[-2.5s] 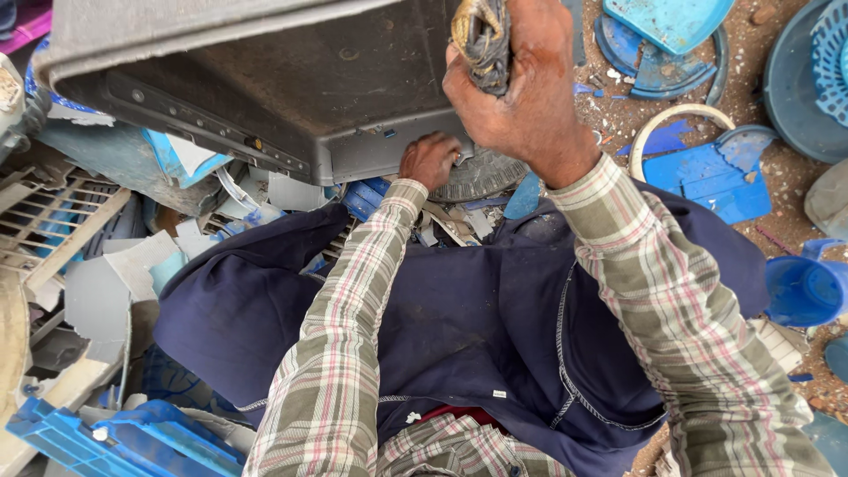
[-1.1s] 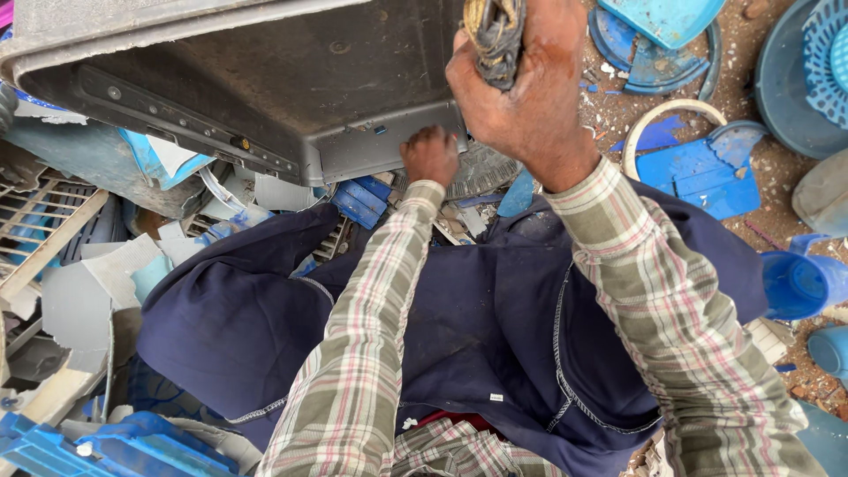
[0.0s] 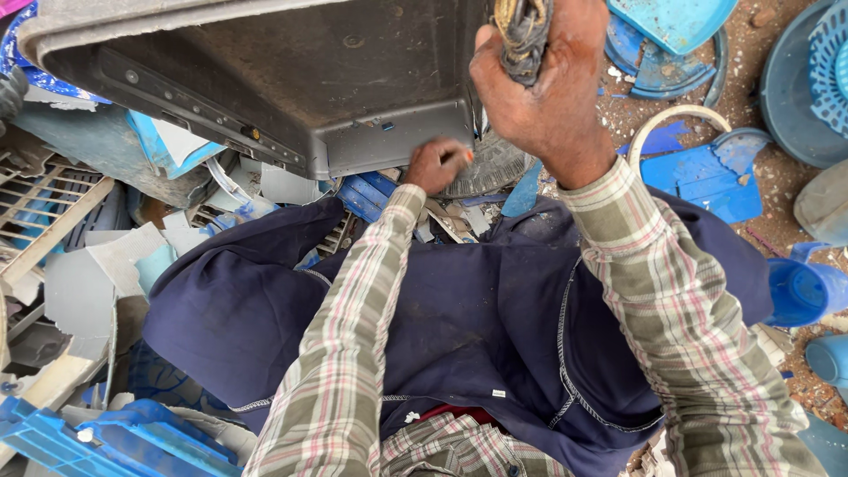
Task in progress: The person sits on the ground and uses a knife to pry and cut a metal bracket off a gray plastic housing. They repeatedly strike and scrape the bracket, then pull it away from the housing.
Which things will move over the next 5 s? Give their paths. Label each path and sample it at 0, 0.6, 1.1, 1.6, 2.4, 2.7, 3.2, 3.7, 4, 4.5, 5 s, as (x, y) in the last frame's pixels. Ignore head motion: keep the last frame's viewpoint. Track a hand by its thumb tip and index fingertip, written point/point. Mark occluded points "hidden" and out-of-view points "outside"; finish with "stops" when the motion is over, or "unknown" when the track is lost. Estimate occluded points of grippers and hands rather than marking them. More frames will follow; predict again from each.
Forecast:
gray plastic housing: (285, 66) (338, 63) (359, 70) (291, 9) (338, 92) (348, 98) (349, 102) (350, 109) stops
large knife with wrapped handle: (519, 46) (531, 4) (524, 12) (624, 62) (551, 99) (554, 86) (583, 83) (574, 82) stops
riveted metal bracket strip: (205, 109) (187, 107) (223, 114) (271, 123) (368, 164) (367, 164) (369, 166) (373, 164) stops
left hand: (466, 152)/(465, 157) (337, 144)/(291, 159) unknown
right hand: (489, 33)/(513, 29) outside (503, 4)/outside outside (629, 42)/(604, 28) (651, 62)/(616, 32) (708, 85)/(651, 32) (721, 106)/(648, 32) (720, 108)/(646, 28) (727, 98)/(650, 30) (735, 95)/(653, 36)

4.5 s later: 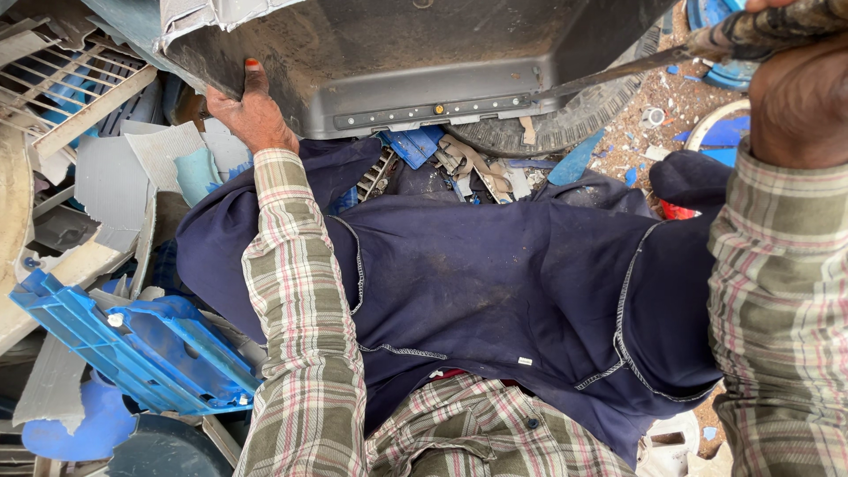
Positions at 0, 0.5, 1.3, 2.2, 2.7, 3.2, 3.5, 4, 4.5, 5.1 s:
gray plastic housing: (417, 50) (415, 55) (415, 55) (409, 52) (393, 71) (390, 79) (387, 75) (397, 68) (413, 35) (414, 20)
large knife with wrapped handle: (689, 50) (686, 55) (684, 55) hidden hidden hidden (611, 44) (638, 35) (677, 28) (673, 36)
riveted metal bracket strip: (435, 111) (435, 113) (435, 112) (445, 113) (423, 128) (429, 129) (433, 126) (432, 124) (432, 117) (432, 114)
left hand: (258, 67)/(246, 62) (258, 69)/(243, 64) (257, 66)/(243, 63) (435, 112)/(420, 76) (490, 130)/(500, 110) (495, 134)/(500, 104) (490, 136)/(494, 87) (488, 136)/(494, 84) (489, 127)/(496, 78) (489, 125)/(501, 81)

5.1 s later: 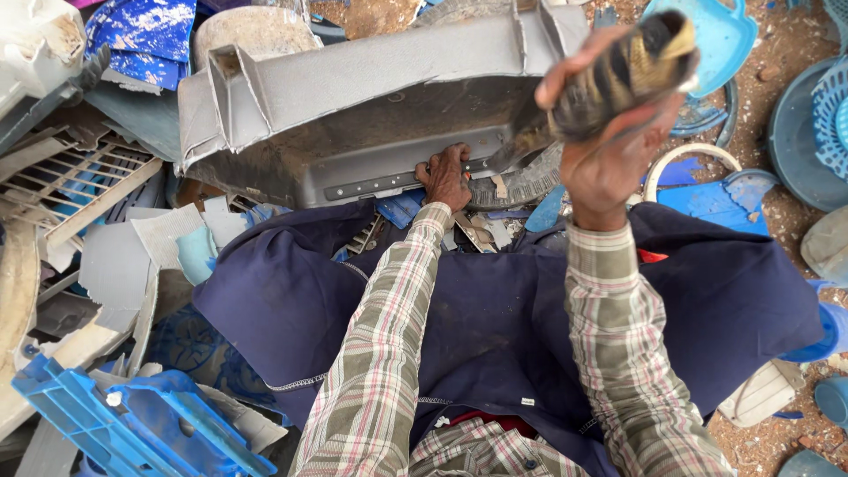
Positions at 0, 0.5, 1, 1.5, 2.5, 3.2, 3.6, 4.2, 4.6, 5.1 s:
gray plastic housing: (384, 103) (385, 106) (371, 115) stops
large knife with wrapped handle: (570, 117) (608, 120) (562, 78) (493, 82) (478, 93) stops
left hand: (461, 184)/(467, 146) (470, 180)/(481, 163) (476, 181)/(483, 167) (481, 165)/(484, 162) (517, 129)/(519, 111) (508, 157)/(512, 130) (496, 149)/(491, 120) (498, 167)/(494, 133) (492, 162)/(481, 124) (473, 156)/(474, 139)
right hand: (651, 109)/(635, 53) (660, 88)/(651, 52) (528, 53)/(539, 43) (472, 99)/(481, 83) (460, 111)/(477, 68) stops

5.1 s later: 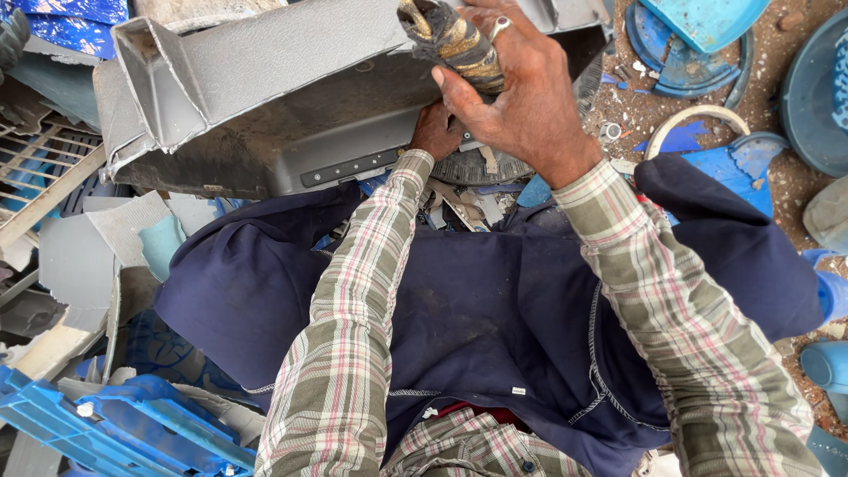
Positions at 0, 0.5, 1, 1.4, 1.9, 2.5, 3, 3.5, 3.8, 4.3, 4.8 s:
gray plastic housing: (347, 82) (350, 84) (371, 93) (372, 85) (373, 97) (386, 105) (386, 103) (392, 100) (406, 96) (409, 94) (401, 91)
large knife with wrapped handle: (466, 50) (470, 50) (478, 113) (505, 148) (590, 196) stops
left hand: (464, 118)/(464, 98) (472, 129)/(485, 113) (434, 122)/(438, 108) (438, 117)/(438, 108) (446, 129)/(449, 123) (459, 145)/(457, 128) (458, 151)/(457, 128) (455, 149)/(459, 126) (459, 151)/(457, 113) stops
right hand: (440, 76)/(462, 20) (442, 72)/(459, 21) (467, 120)/(496, 86) (510, 155)/(513, 135) (469, 136)/(468, 128) (477, 134)/(477, 133) (475, 135)/(473, 132) (472, 134)/(476, 134) (470, 140)/(472, 136) (476, 149)/(465, 145) (479, 135)/(477, 128)

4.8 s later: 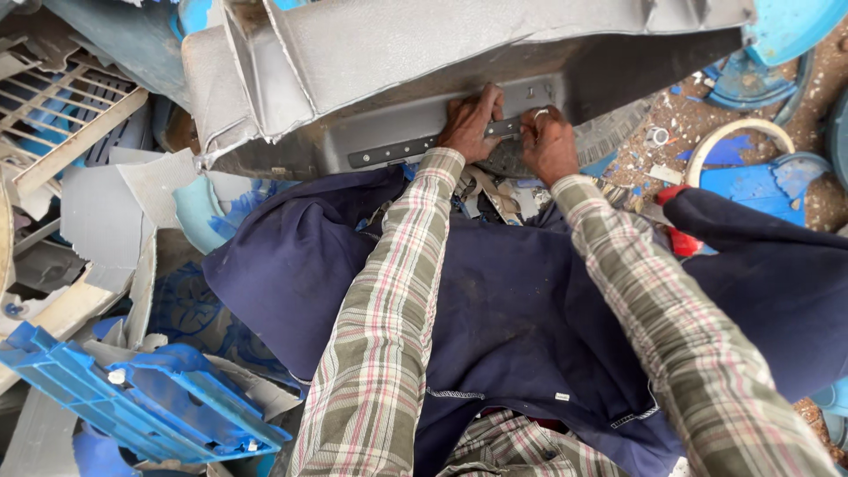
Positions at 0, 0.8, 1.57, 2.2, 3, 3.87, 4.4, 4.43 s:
right hand: (526, 129)/(525, 121) (512, 126)/(523, 121) (515, 131)/(517, 127) (517, 137)/(503, 137) (506, 138)/(509, 130) (511, 137)/(501, 114) (516, 143)/(504, 129) (518, 144)/(502, 128)

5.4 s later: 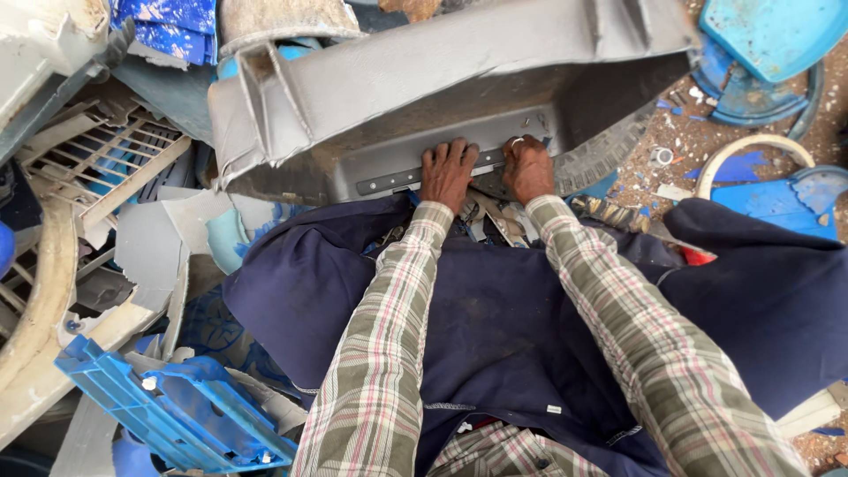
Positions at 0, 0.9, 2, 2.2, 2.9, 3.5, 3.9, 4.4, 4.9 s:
gray plastic housing: (444, 93) outside (459, 161) (468, 165) (466, 156) (476, 149) (481, 162) (475, 158) (482, 163)
riveted metal bracket strip: (431, 174) (410, 57) (453, 265) (451, 262) (442, 247) (445, 247) (451, 262) (449, 259) (458, 267)
left hand: (470, 176)/(474, 150) (457, 85)/(494, 34) (563, 331)/(587, 270) (569, 305)/(586, 261) (563, 284)/(576, 238) (579, 268)/(589, 261) (578, 281)/(595, 277) (566, 274)/(587, 274) (572, 277)/(584, 276)
right hand: (510, 154)/(506, 150) (583, 57)/(573, 55) (612, 275)/(613, 269) (607, 279)/(606, 268) (608, 274)/(591, 267) (599, 263)/(606, 256) (595, 280)/(597, 272) (594, 280)/(592, 274) (621, 281)/(619, 280)

